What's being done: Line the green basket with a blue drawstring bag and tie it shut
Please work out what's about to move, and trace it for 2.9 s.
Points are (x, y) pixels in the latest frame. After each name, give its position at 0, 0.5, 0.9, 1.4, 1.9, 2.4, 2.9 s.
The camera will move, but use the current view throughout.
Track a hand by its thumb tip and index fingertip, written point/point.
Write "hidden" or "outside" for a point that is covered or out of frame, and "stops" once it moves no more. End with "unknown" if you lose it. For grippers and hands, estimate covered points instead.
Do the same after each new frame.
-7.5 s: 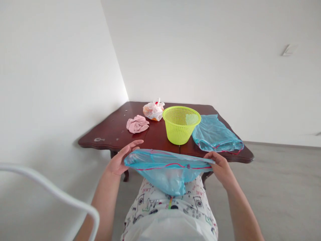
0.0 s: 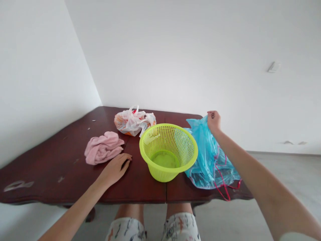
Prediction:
blue drawstring bag: (207, 151) (192, 152) stops
blue drawstring bag: (221, 177) (226, 169) (223, 156) (220, 138) (235, 132) (288, 133) (215, 191)
left hand: (129, 161)/(131, 161) (129, 160)/(130, 162) (129, 161)/(131, 162) (129, 161)/(131, 163) (129, 161)/(131, 163) (120, 161)/(122, 159) outside
right hand: (208, 114)/(206, 113) (207, 138)/(212, 137) unknown

